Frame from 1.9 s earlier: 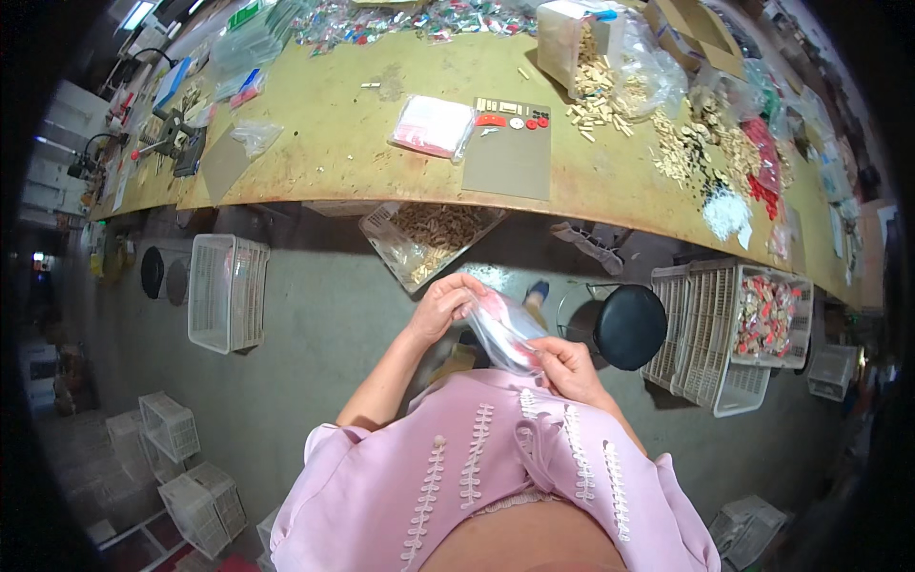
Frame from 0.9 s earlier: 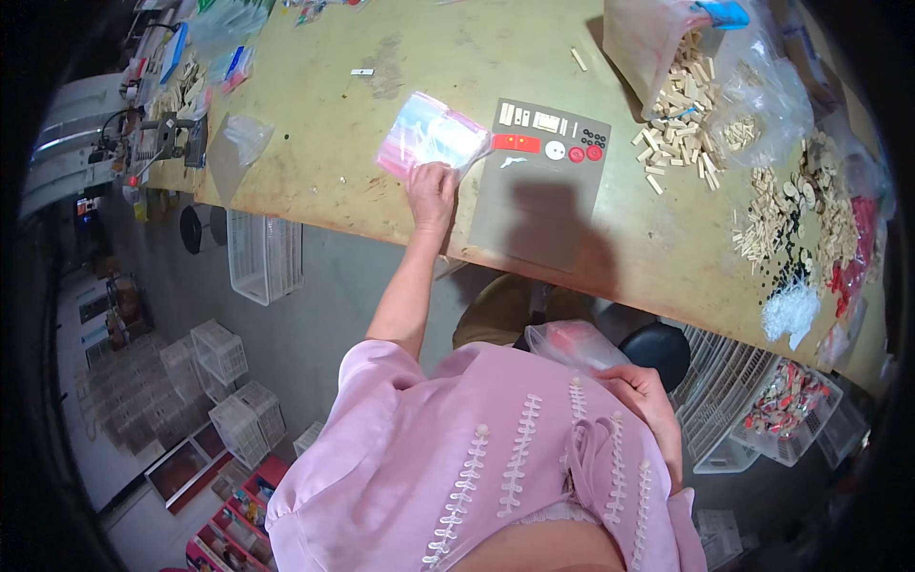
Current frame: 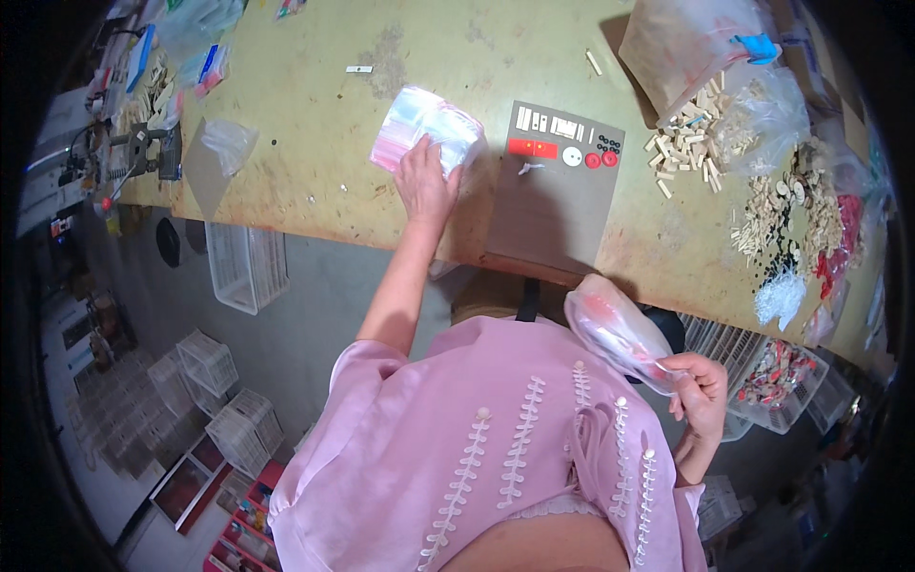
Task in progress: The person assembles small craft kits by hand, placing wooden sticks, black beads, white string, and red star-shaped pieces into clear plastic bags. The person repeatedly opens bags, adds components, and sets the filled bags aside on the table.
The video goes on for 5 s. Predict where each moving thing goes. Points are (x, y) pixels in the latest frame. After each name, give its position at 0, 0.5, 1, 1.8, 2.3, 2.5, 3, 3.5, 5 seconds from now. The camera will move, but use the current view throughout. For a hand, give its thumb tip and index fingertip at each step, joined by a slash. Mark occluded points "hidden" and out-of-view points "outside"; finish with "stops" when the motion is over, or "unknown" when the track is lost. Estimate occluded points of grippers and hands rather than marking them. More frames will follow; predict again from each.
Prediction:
large pack of zip bags: (618, 332) (695, 322) (678, 305) (437, 188) (435, 186) (433, 185) (427, 183) (435, 188) (435, 190)
small pack of zip bags: (427, 134) (348, 94) (332, 100) stops
left hand: (447, 163)/(438, 147) (356, 113)/(353, 107) (471, 196)/(477, 191) (388, 189)/(372, 177) (485, 202)/(475, 201) (480, 212)/(474, 211) (463, 210)/(462, 199) (421, 190)/(415, 174) (643, 277)/(658, 260)
right hand: (678, 371)/(662, 366) (733, 365)/(723, 356) (729, 349)/(710, 343) (491, 228)/(487, 228) (496, 211)/(497, 206) (488, 192)/(487, 180) (468, 195)/(467, 194) (492, 192)/(489, 190) (709, 301)/(708, 278)

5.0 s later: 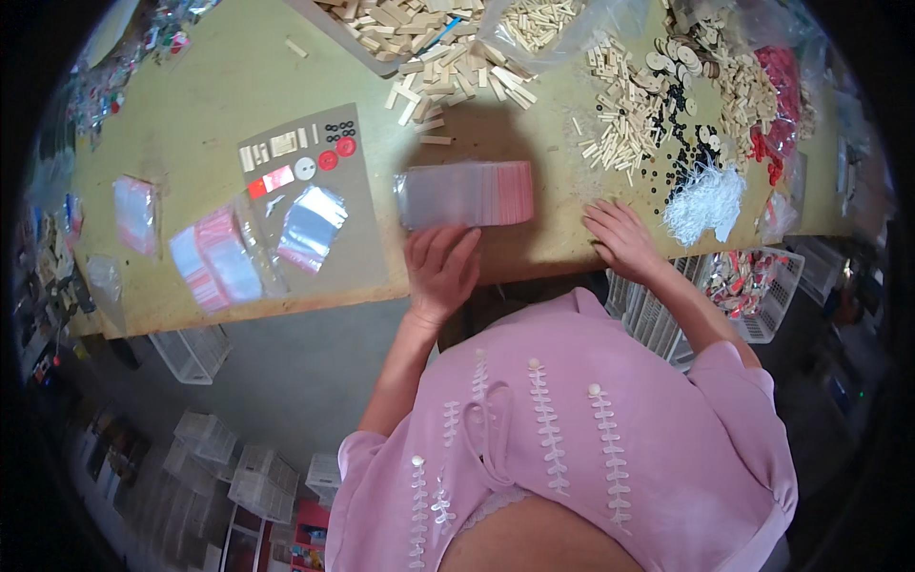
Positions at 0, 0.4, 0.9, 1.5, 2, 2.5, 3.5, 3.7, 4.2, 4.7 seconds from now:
thick stack of red-striped zip bags: (465, 194) (464, 188) (454, 163) (458, 158) (442, 159) (412, 159) (409, 166) (413, 163) (501, 198) (501, 198)
single clear zip bag: hidden hidden hidden hidden hidden hidden hidden hidden (534, 257) (616, 256)
left hand: (471, 256)/(475, 233) (493, 212)/(496, 158) (485, 187)/(492, 139) (490, 198)/(475, 176) (447, 206)/(434, 212) (405, 212)/(399, 202) (399, 214)/(394, 213) (402, 216)/(395, 212) (525, 267)/(538, 253) (615, 278)/(624, 267)
right hand: (597, 244)/(583, 218) (622, 250)/(604, 226) (614, 226)/(608, 216) (623, 230)/(627, 223) (609, 227)/(618, 228) (614, 239)/(620, 238) (618, 244)/(620, 241) (618, 244)/(620, 239) (626, 261)/(622, 257) (621, 256)/(612, 258)

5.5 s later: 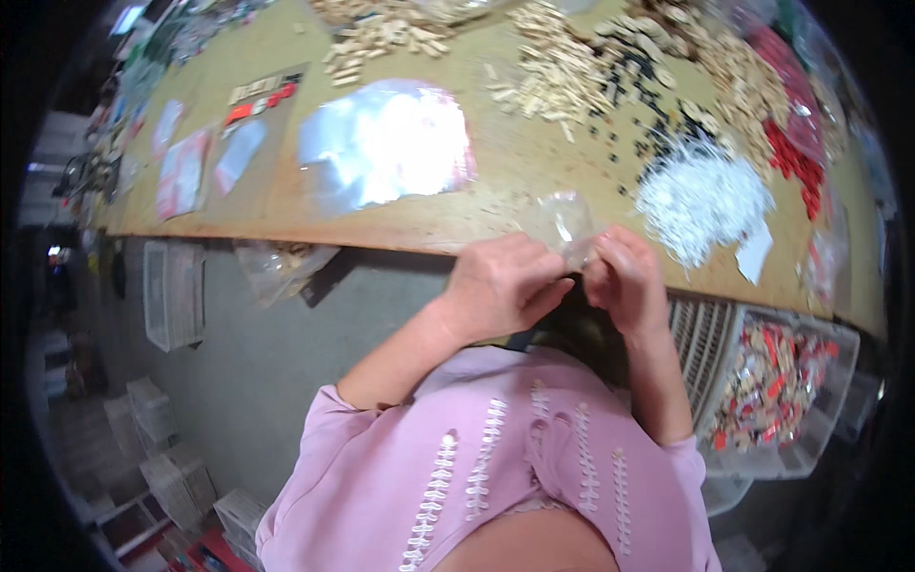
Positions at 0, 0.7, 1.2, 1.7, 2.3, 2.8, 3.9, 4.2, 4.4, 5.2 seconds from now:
single clear zip bag: (560, 229) (528, 223) (529, 142) (534, 158) (531, 164) (543, 165) (548, 130) (544, 144) (536, 186) (538, 179)
flat wooden blocks: hidden hidden (343, 86) (341, 86) (510, 129) (556, 183) (553, 148) (546, 160) (539, 198) (539, 193)
left hand: (553, 280)/(551, 276) (346, 90)/(341, 73) (340, 93)/(337, 78) (341, 94)/(333, 83) (516, 145)/(541, 120) (528, 57)/(523, 41) (544, 74)/(553, 67) (523, 61)/(522, 53) (488, 102)/(478, 91) (488, 95)/(477, 95)
right hand: (594, 235)/(589, 253) (586, 195)/(574, 191) (564, 131)/(555, 132) (560, 144)/(555, 141) (548, 164)/(541, 152) (553, 152)/(550, 139) (570, 136)/(566, 129) (564, 153)/(559, 146) (559, 177)/(551, 171) (557, 162)/(557, 158)

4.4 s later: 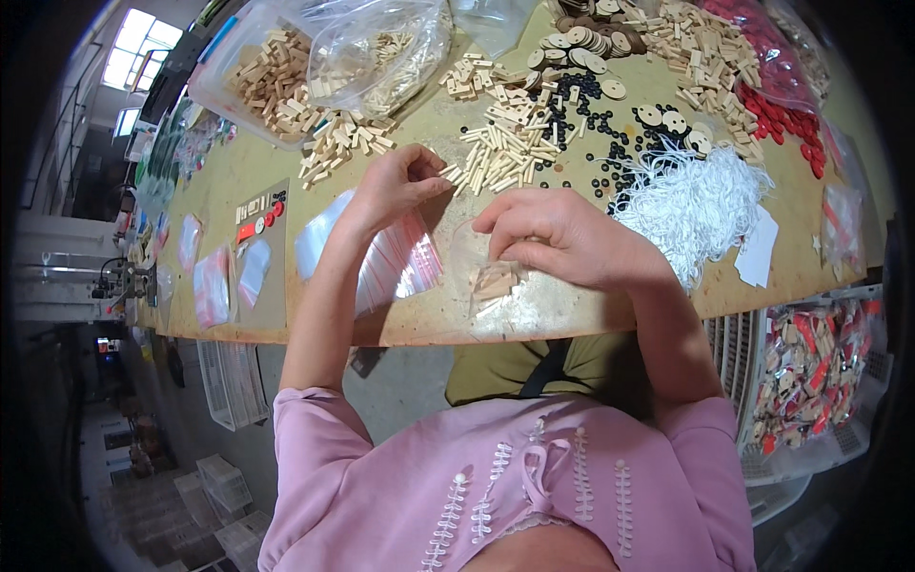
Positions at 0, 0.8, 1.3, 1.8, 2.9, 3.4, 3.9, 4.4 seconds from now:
single clear zip bag: (488, 272) (493, 260) (488, 258) (492, 261) (618, 314) stops
flat wooden blocks: (493, 283) (497, 274) (495, 268) (499, 274) (607, 344) (603, 337) stops
thin wooden sticks: (449, 173) (442, 168) (470, 205) hidden (625, 331) stops
left hand: (446, 180)/(437, 170) (444, 174)/(436, 175) (474, 214)/(477, 205) (468, 245)/(464, 231) (656, 154)/(657, 125) (605, 168)/(609, 143) (605, 175)/(589, 145) (607, 146)/(590, 137)
right hand: (509, 256)/(500, 252) (507, 238)/(507, 233) (512, 238)/(506, 233) (505, 230)/(496, 227) (643, 289)/(640, 286) (647, 288)/(646, 284) stops

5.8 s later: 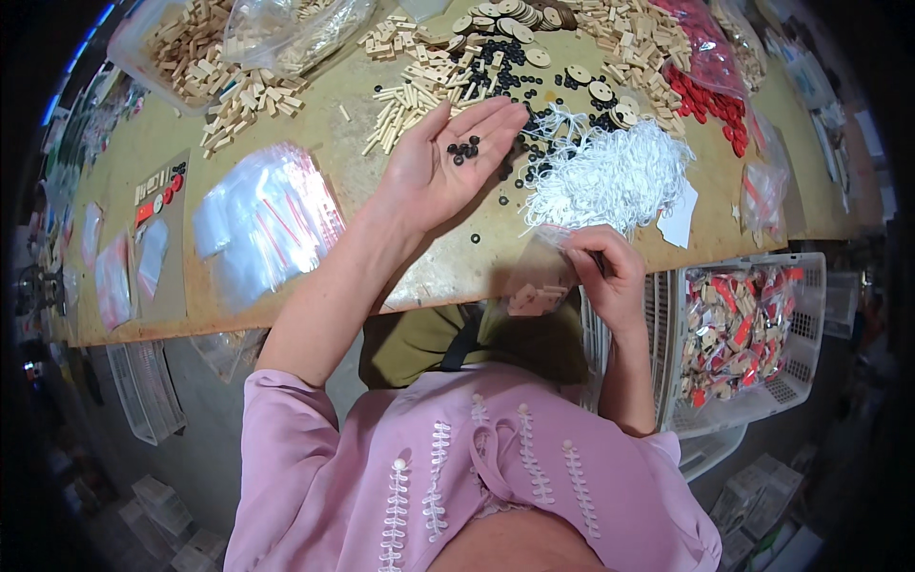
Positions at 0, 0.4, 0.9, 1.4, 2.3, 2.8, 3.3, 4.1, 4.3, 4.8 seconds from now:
single clear zip bag: (540, 275) (540, 275) (541, 275) (509, 239) (557, 230) (540, 217) (566, 193) (566, 182) (541, 194) (542, 187)
thin wooden sticks: (550, 292) (551, 291) (552, 291) hidden hidden hidden hidden (557, 198) (540, 199) (552, 199)
handful of black beads: (463, 149) (469, 148) (471, 148) (448, 143) (533, 252) hidden hidden (548, 219) (532, 221) (527, 223)
single black bead: hidden hidden hidden hidden (475, 226) (531, 175) hidden hidden hidden hidden
round wooden disc: hidden hidden hidden hidden hidden hidden hidden (556, 60) (584, 143) (551, 183)
left hand: (446, 100)/(502, 101) (430, 91)/(511, 89) (432, 92)/(512, 89) (408, 67)/(512, 60) (463, 205)/(470, 189) (505, 182)/(510, 171) (518, 55)/(522, 45) (557, 52)/(555, 49) (592, 121)/(585, 113) (526, 173)/(538, 135)
right hand: (572, 251)/(570, 246) (571, 253)/(570, 246) (572, 253)/(571, 246) (539, 261)/(536, 250) (591, 248)/(599, 241) (568, 241)/(568, 233) (595, 206)/(596, 198) (595, 179)/(591, 176) (581, 185)/(578, 180) (584, 177)/(580, 172)

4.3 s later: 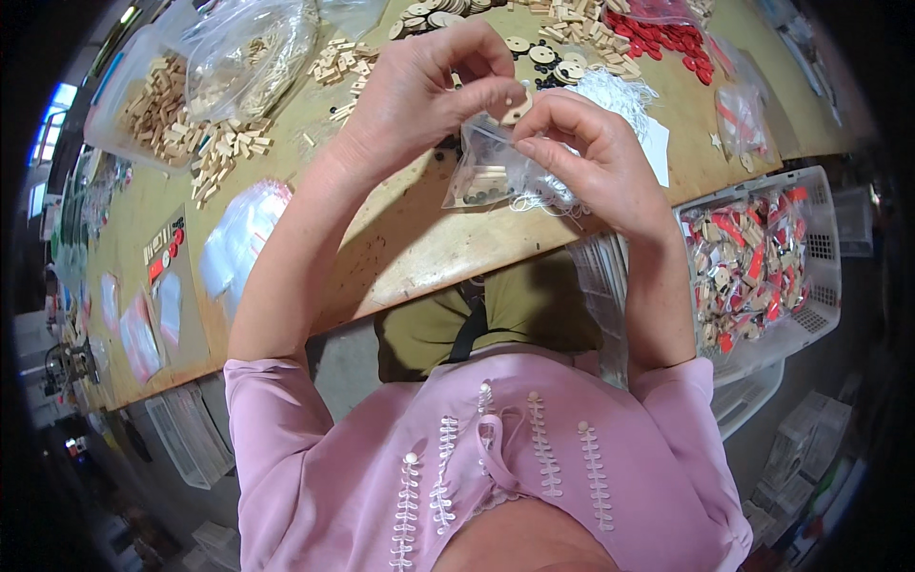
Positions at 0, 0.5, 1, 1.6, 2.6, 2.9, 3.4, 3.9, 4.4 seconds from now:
single clear zip bag: (489, 167) (489, 161) (510, 163) (541, 213) (542, 213) (539, 217) (541, 205) (498, 193) (491, 192)
thin wooden sticks: (489, 172) (501, 170) (513, 168) hidden hidden hidden hidden hidden hidden
handful of black beads: (486, 194) (481, 197) (502, 207) (534, 239) (542, 240) (539, 243) (544, 233) hidden hidden
round wooden disc: (515, 107) (494, 154) (512, 150) (547, 210) (550, 212) (548, 215) hidden hidden hidden
small wooden blocks: hidden hidden hidden hidden (528, 33) (526, 30) (518, 75) (483, 151) hidden
left hand: (514, 85)/(510, 79) (469, 151)/(480, 113) (479, 219)/(497, 188) (492, 50)/(489, 48) (531, 42)/(522, 28) (530, 38)/(521, 30) (507, 62)/(519, 61) (502, 155)/(518, 132) (522, 108)/(559, 92)
right hand: (525, 148)/(521, 144) (525, 139)/(520, 136) (540, 131)/(530, 121) (549, 196)/(551, 183) (551, 202)/(555, 189) (549, 201)/(553, 190) (560, 202)/(561, 192) (520, 217)/(519, 210) (518, 212)/(519, 204)

